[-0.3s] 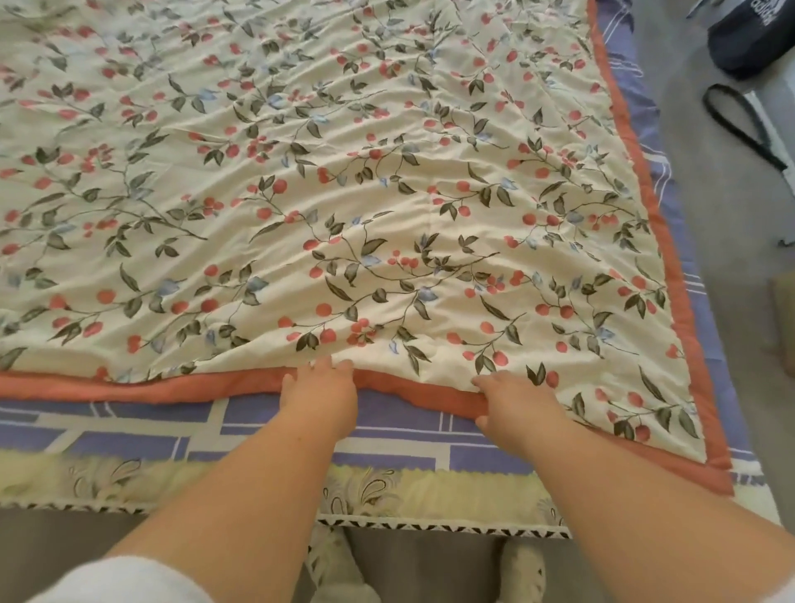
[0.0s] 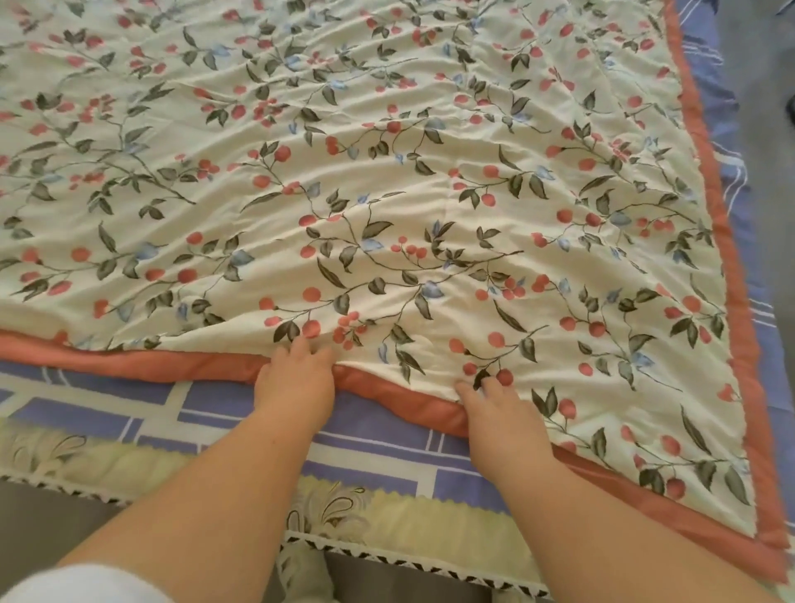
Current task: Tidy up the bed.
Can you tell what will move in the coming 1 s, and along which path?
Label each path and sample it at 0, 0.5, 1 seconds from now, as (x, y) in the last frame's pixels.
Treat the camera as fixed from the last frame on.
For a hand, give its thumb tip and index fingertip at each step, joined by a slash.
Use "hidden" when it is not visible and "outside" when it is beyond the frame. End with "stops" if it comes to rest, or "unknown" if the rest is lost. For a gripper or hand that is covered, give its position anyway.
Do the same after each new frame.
floral quilt with coral border: (391, 180) (410, 216) (463, 231)
left hand: (315, 381)/(329, 350) (409, 456)/(402, 416) (584, 468)/(577, 455)
right hand: (484, 424)/(460, 381) (566, 459)/(556, 419) (735, 463)/(734, 409)

